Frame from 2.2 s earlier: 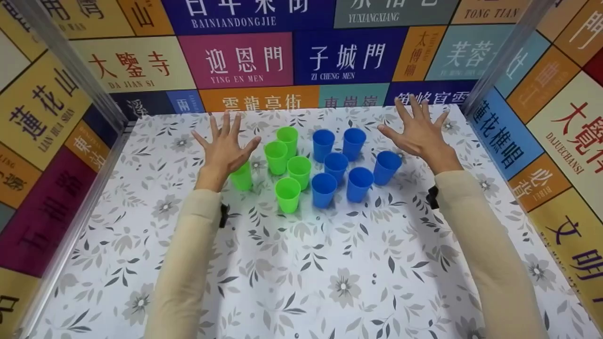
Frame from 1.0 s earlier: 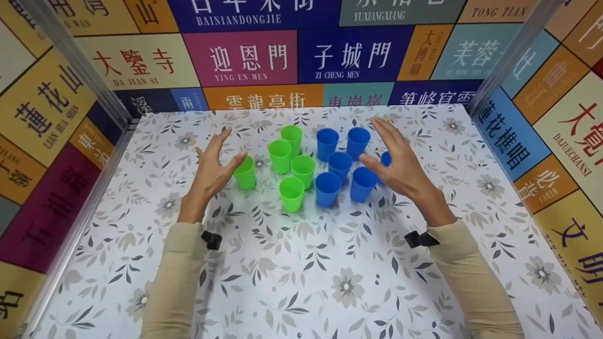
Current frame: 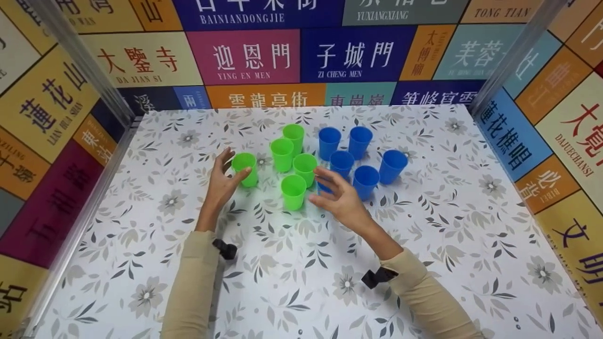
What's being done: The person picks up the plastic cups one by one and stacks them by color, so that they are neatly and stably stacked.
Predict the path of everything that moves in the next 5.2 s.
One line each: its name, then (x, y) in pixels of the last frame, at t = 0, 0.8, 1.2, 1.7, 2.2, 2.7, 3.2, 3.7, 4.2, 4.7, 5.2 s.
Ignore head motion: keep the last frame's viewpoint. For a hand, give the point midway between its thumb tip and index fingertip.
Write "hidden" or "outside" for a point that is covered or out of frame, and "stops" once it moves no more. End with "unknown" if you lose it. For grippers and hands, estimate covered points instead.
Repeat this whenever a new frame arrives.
green plastic cup: (294, 192) (294, 192) (292, 191) (288, 184) (276, 159) (251, 146) (241, 146) (243, 155) (244, 162) stops
right hand: (320, 178) (302, 183) (298, 179) (293, 170) (279, 145) (254, 131) (243, 132) (246, 141) (265, 132) (288, 138) (307, 147)

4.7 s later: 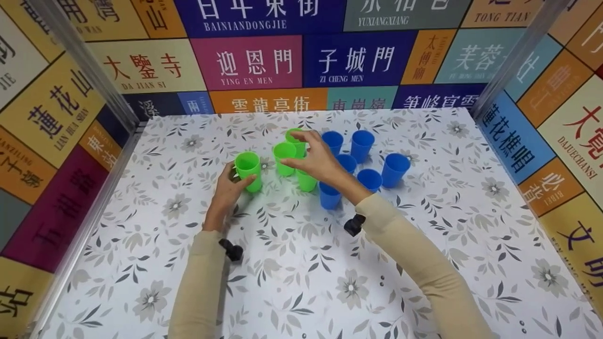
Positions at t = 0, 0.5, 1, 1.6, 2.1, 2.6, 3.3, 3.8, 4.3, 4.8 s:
green plastic cup: (306, 180) (306, 180) (306, 180) (305, 175) (302, 161) (288, 150) (249, 143) (244, 148) (246, 162) (246, 162)
right hand: (291, 143) (309, 151) (310, 158) (310, 160) (306, 149) (288, 138) (249, 128) (245, 134) (250, 136) (268, 133)

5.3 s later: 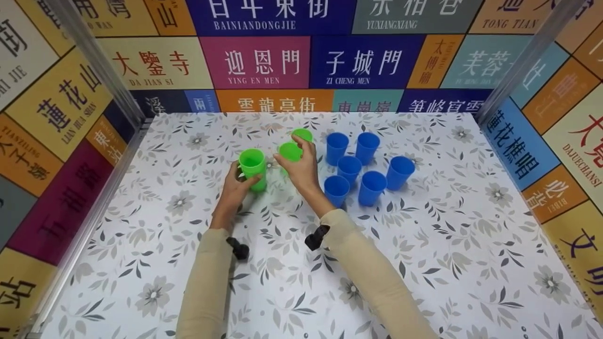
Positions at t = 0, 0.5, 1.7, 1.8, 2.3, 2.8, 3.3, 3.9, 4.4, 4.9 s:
green plastic cup: (289, 156) (291, 157) (287, 148) (286, 145) (270, 131) (250, 134) (249, 145) (251, 157) stops
right hand: (289, 141) (297, 146) (292, 137) (291, 134) (275, 120) (257, 123) (257, 132) (279, 128) (297, 122) (305, 117)

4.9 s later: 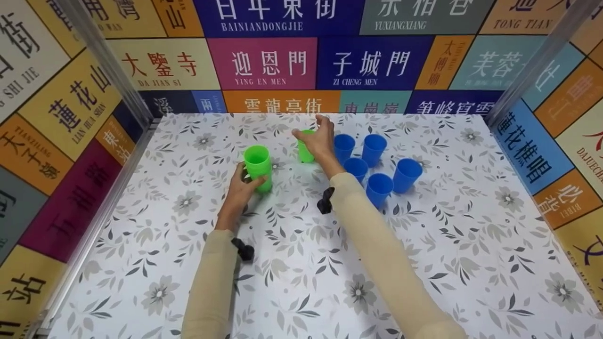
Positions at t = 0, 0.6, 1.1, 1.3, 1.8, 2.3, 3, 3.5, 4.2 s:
green plastic cup: (305, 147) (305, 147) (307, 145) (308, 144) (295, 126) (272, 116) (249, 133) (251, 141) (257, 154)
right hand: (311, 119) (313, 129) (314, 134) (313, 132) (301, 114) (277, 104) (254, 121) (257, 129) (260, 130)

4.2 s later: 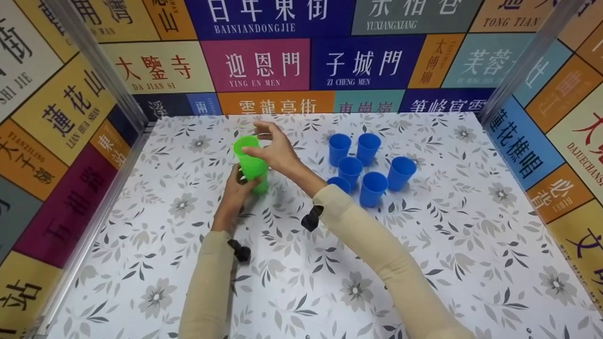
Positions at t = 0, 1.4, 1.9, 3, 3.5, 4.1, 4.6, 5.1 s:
blue plastic cup: (338, 186) (338, 186) (338, 186) (338, 186) (338, 186) (343, 190) (345, 188) (362, 176)
left hand: (262, 164) (262, 165) (262, 165) (273, 165) (322, 176) (344, 183) (348, 181) (367, 167)
right hand: (255, 131) (396, 131) (414, 143) (409, 158) stops

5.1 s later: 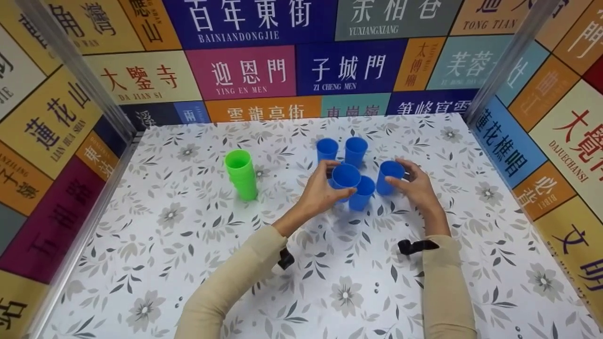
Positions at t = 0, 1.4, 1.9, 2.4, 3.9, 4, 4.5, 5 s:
blue plastic cup: (345, 181) (391, 152) (393, 169) stops
blue plastic cup: (336, 174) (336, 174) (336, 174) (336, 174) (338, 166) (340, 164) (361, 154) (386, 145)
left hand: (353, 171) (399, 140) (394, 141) (361, 138) (346, 156) (347, 153) (368, 142) (393, 134)

